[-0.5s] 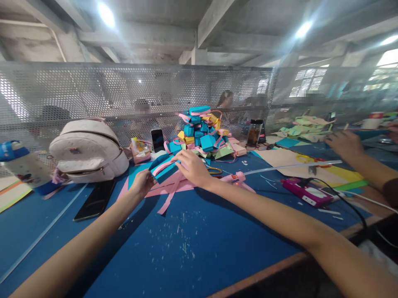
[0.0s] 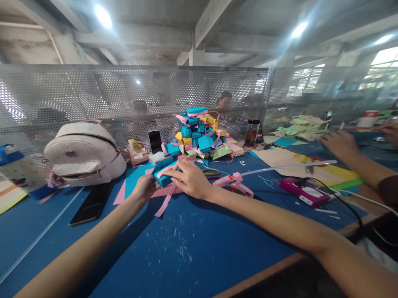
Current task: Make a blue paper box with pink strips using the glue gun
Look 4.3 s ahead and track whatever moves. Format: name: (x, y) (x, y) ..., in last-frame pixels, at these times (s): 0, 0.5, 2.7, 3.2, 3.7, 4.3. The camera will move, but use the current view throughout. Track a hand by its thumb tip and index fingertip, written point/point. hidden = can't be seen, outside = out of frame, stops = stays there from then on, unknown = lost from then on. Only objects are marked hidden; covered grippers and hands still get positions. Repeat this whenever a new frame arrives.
blue paper box with pink trim: (166, 172) (165, 172) (167, 168) (168, 170) (159, 171) (158, 172)
right hand: (172, 177)/(162, 173) (171, 176)/(164, 174) (178, 173)/(172, 167) (179, 174)/(174, 166) (169, 215)/(158, 208) (169, 221)/(162, 219)

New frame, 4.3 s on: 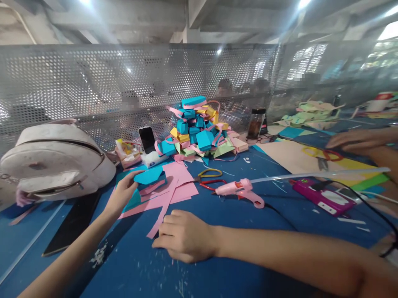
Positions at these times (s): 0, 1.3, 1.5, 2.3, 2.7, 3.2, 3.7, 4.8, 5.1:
blue paper box with pink trim: (150, 180) (163, 211) (166, 207) (173, 229) (175, 225) (178, 231) stops
long pink paper strip: (163, 211) (171, 195) stops
left hand: (142, 175)/(143, 171) (148, 207)/(151, 210) unknown
right hand: (164, 248)/(155, 245) (197, 200)/(199, 214) (196, 208)/(190, 205) (195, 219)/(188, 200) (195, 217)/(188, 202) (194, 214)/(188, 205) (194, 215)/(188, 206) (194, 222)/(187, 209) (195, 217)/(188, 207)

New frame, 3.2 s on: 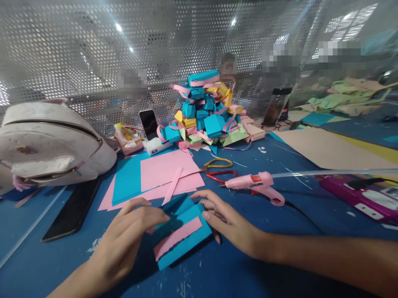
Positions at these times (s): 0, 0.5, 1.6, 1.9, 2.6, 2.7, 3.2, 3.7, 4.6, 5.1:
blue paper box with pink trim: (179, 231) (180, 232) (184, 233) (182, 233) (178, 227) (176, 224) (167, 219) (161, 267) outside outside
long pink paper strip: (172, 187) (172, 187) (172, 187) (172, 187) (172, 187) (172, 187) (172, 187) (172, 187) (165, 195) (171, 219)
left hand: (143, 225)/(167, 220) (154, 239)/(179, 231) (177, 293)/(195, 237) outside/(185, 237) (144, 224)/(155, 203) (151, 223)/(157, 196) (148, 203)/(154, 197) (169, 228)/(166, 233) (181, 272)/(177, 257) (179, 263)/(173, 251)
right hand: (199, 211)/(191, 200) (199, 212)/(191, 200) (199, 220)/(190, 205) (200, 214)/(192, 201) (201, 208)/(194, 196) (200, 210)/(194, 194) (197, 221)/(191, 196) (199, 235)/(185, 221) (153, 221)/(149, 220) (168, 226)/(164, 224)

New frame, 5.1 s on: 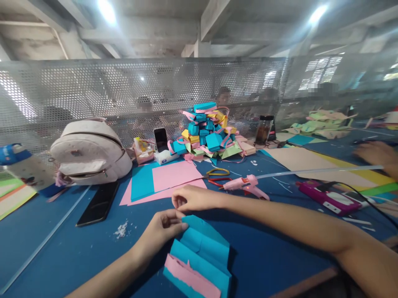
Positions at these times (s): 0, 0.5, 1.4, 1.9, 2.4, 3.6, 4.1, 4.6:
blue paper box with pink trim: (199, 258) (195, 238) (193, 235) (189, 230) (188, 232) (190, 224) (188, 222) (187, 221)
long pink paper strip: (181, 211) (223, 241) (182, 209) (178, 202) (210, 248) (183, 199) stops
left hand: (192, 225)/(186, 225) (187, 205)/(179, 207) (190, 206)/(177, 216) (183, 195)/(175, 210) (181, 191)/(182, 203) unknown
right hand: (181, 213)/(178, 210) (197, 212)/(194, 207) (197, 218)/(201, 218) (201, 202)/(192, 207) (201, 208)/(188, 209) (202, 208)/(190, 208) (201, 214)/(192, 214) (202, 213)/(193, 213)

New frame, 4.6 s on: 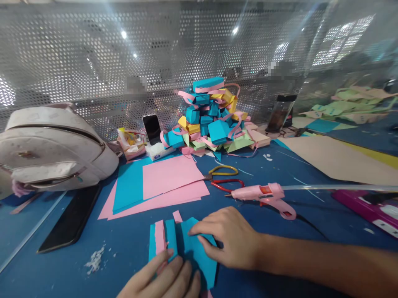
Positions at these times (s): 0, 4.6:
right hand: (202, 239)/(191, 236) (189, 226)/(189, 230)

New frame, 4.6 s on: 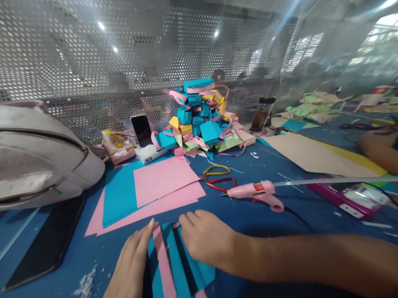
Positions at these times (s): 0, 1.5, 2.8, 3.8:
pink hot glue gun: (257, 191) (214, 197) (193, 206) (195, 206)
left hand: (168, 282)/(153, 223) (168, 289)/(148, 226) (165, 267)/(152, 219) (163, 251)/(157, 215)
right hand: (190, 231)/(190, 235) (220, 213)/(216, 213) (197, 218)/(190, 211) (199, 217)/(199, 214)

